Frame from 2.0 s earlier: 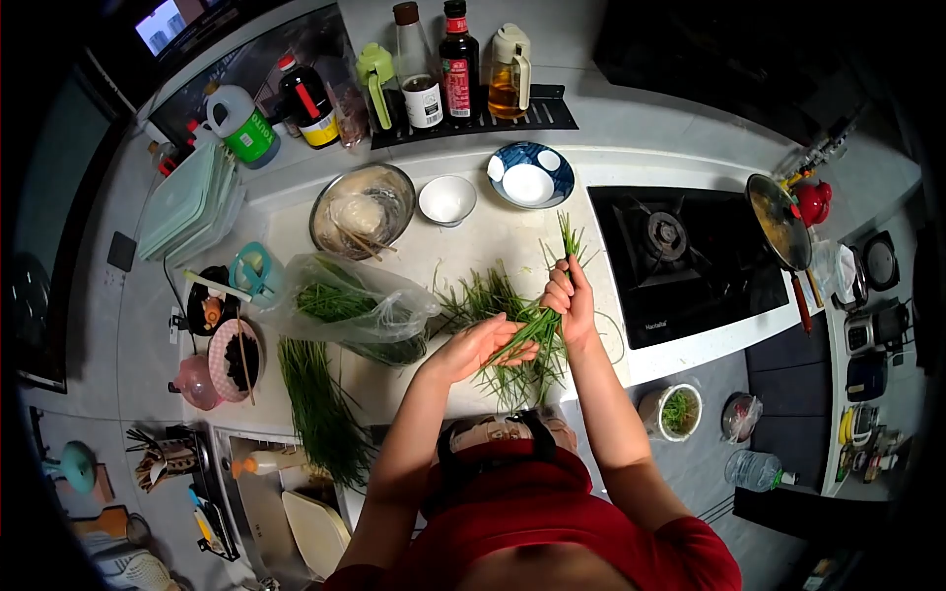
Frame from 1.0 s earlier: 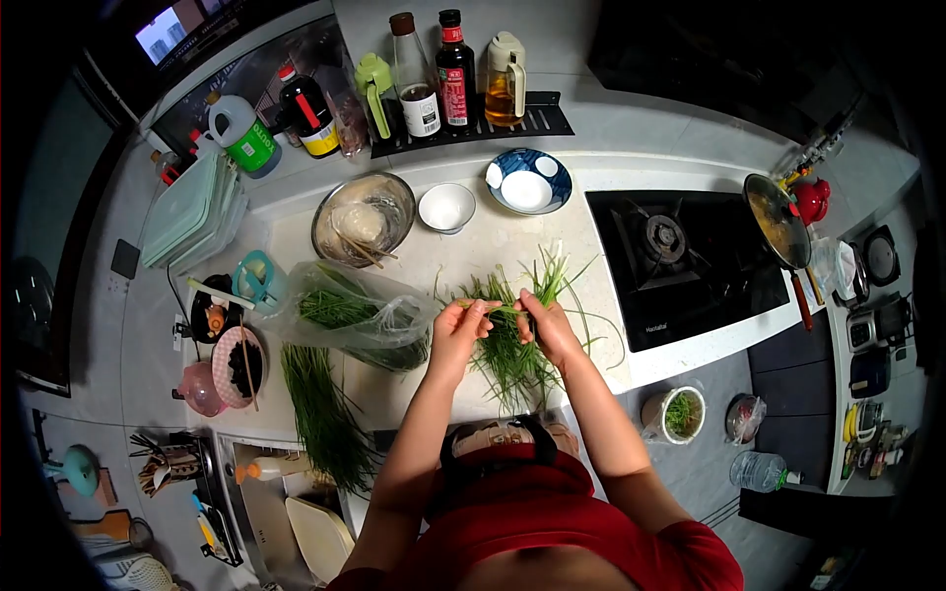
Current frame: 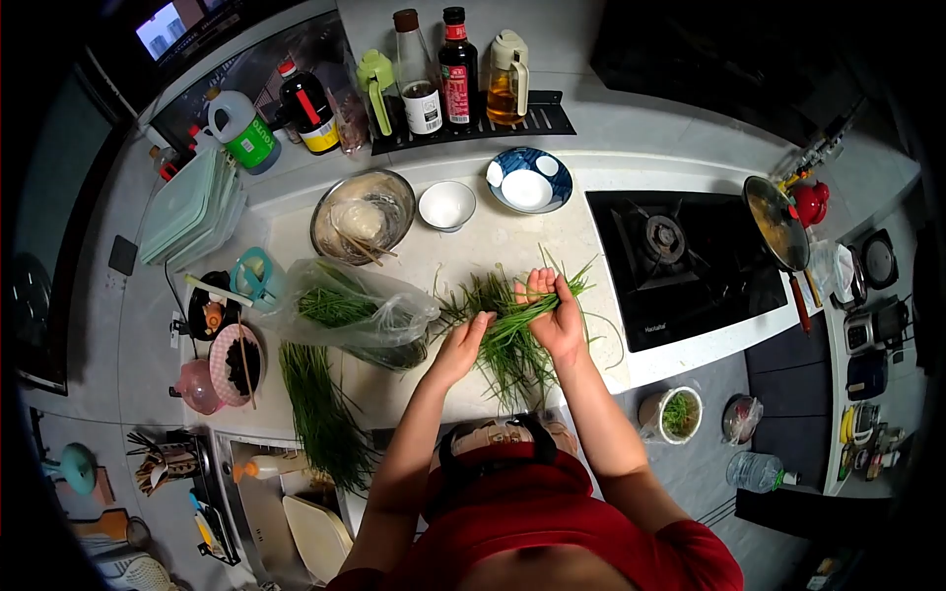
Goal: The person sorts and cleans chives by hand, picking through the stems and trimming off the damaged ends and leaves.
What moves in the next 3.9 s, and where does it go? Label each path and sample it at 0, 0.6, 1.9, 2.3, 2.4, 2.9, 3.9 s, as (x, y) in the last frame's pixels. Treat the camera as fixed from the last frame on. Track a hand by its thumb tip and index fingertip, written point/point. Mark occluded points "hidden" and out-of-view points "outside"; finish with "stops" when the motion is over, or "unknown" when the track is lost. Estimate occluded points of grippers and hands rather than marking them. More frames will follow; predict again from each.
bunch of green chives: (529, 310) (525, 315) (513, 322) (537, 307) (539, 307) (522, 310) (517, 317)
left hand: (480, 313)/(493, 317) (488, 338)/(485, 332) (485, 334)/(482, 333) (448, 330)/(441, 337) (450, 327)/(448, 321) (495, 330)/(494, 324) (494, 333)/(494, 329)
right hand: (561, 276)/(553, 273) (563, 280)/(553, 274) (548, 292)/(542, 309) (577, 283)/(577, 295) (576, 283)/(574, 293) (563, 281)/(559, 294) (549, 290)/(546, 301)

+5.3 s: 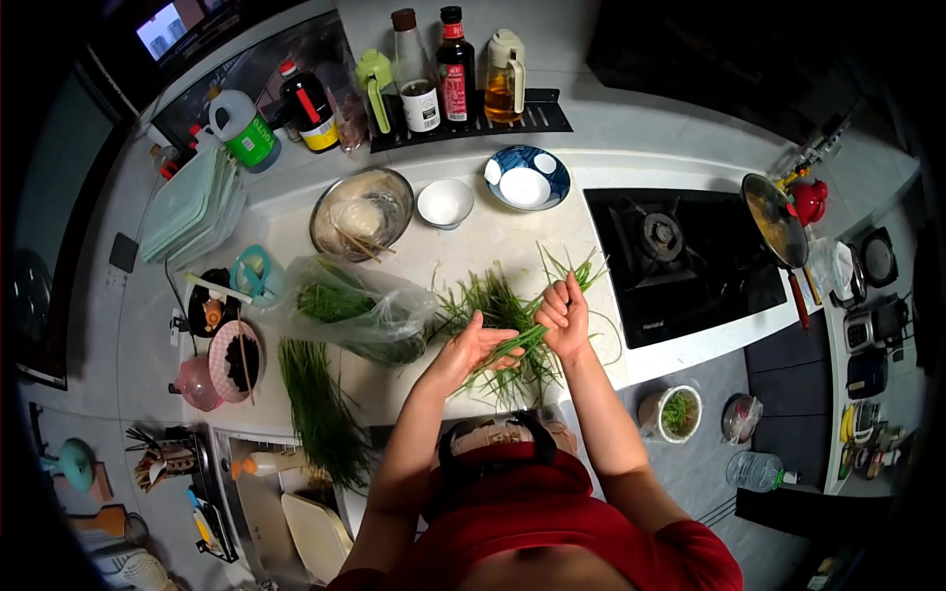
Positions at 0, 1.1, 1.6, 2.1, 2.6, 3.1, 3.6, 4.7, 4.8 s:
bunch of green chives: (538, 328) (492, 338) (484, 343) (509, 329) (379, 380) (310, 393) hidden hidden hidden
left hand: (477, 313)/(514, 334) (476, 307)/(491, 295) (464, 310)/(477, 295) (504, 314)/(507, 304) (388, 381)/(369, 367) (326, 389)/(310, 365) (340, 379)/(319, 364) (500, 323)/(491, 318) (496, 328)/(489, 321)
right hand: (572, 274)/(569, 300) (495, 342)/(487, 353) (498, 334)/(479, 341) (526, 339)/(512, 341) (462, 363)/(456, 366) (405, 381)/(400, 383) (440, 362)/(436, 365) (543, 298)/(541, 294) (522, 311)/(527, 306)

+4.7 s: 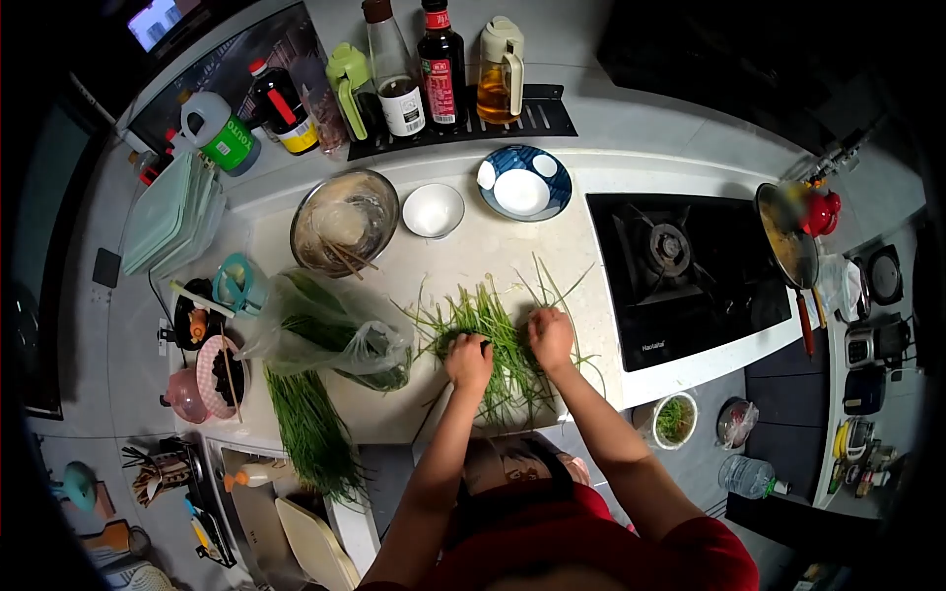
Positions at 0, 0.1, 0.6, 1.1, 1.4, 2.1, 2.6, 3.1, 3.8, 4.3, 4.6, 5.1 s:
small bunch of green chives: hidden hidden hidden (479, 320) (487, 319) (515, 335) (522, 352) (534, 362) (539, 367) (530, 356) (531, 354) (542, 362)
left hand: (489, 345)/(481, 340) (486, 351)/(478, 343) (458, 358)/(459, 342) (467, 336)/(456, 327) (452, 335)/(441, 326) (504, 320)/(500, 309) (498, 322)/(498, 317) (519, 337)/(519, 334) (479, 327)/(472, 320) (510, 323)/(507, 327) (495, 323)/(498, 331) (474, 320)/(480, 324)
right hand: (536, 322)/(535, 317) (514, 333)/(519, 328) (535, 313)/(536, 303) (473, 326)/(488, 315) (482, 308)/(486, 307) (516, 320)/(502, 329) (530, 334)/(516, 343) (527, 346)/(514, 347) (538, 348)/(526, 359) (523, 355)/(511, 359) (551, 330)/(535, 336) (545, 333)/(528, 341)

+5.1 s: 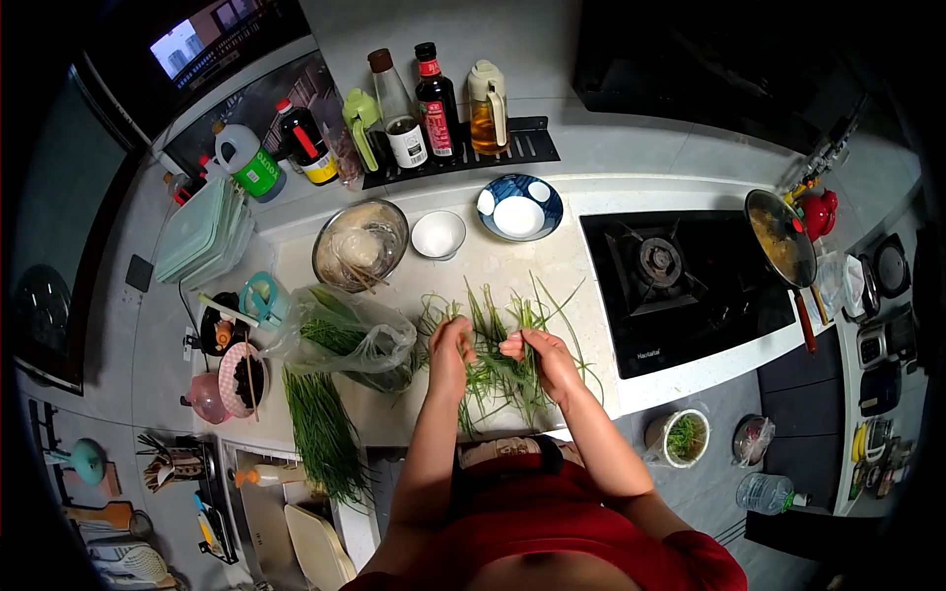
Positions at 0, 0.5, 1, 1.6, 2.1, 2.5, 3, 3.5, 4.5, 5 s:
small bunch of green chives: (525, 355) (511, 357) (494, 353) (491, 353) (485, 350) (468, 350) (485, 353) (479, 355) (480, 354) (460, 346)
left hand: (462, 316)/(469, 321) (488, 328)/(489, 337) (452, 323)/(455, 335) (490, 334)/(489, 336) (455, 318)/(457, 320) (468, 320)/(464, 315) (487, 323)/(484, 333) (491, 330)/(491, 333) (507, 332)/(505, 337) (485, 322)/(478, 320)
right hand: (527, 329)/(512, 337) (522, 336)/(505, 344) (511, 348)/(498, 353) (509, 345)/(498, 352) (508, 348)/(500, 353) (527, 333)/(513, 337) (514, 347)/(504, 356) (513, 349)/(504, 361) (510, 349)/(495, 362) (524, 338)/(505, 353)

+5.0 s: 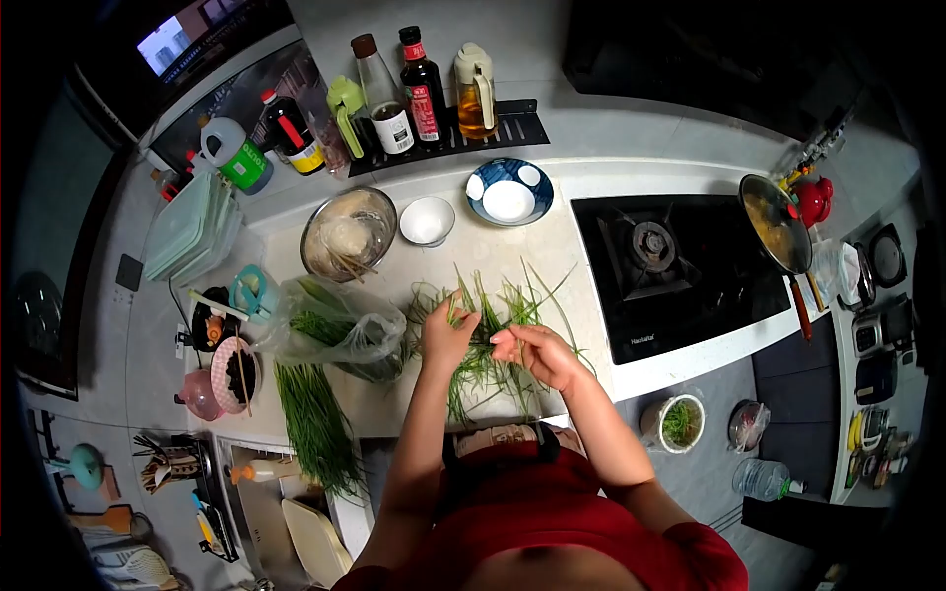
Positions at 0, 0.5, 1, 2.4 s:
small bunch of green chives: (449, 334) (418, 337) (399, 353) (441, 348)
few chive stalks: hidden hidden (494, 319) (494, 350)
left hand: (474, 309)/(467, 307) (413, 304)/(427, 315) (396, 333)/(411, 346) (465, 319)/(463, 320)
right hand: (515, 324)/(495, 340) (512, 350)/(507, 358) (487, 310)/(496, 312) (492, 332)/(487, 333)

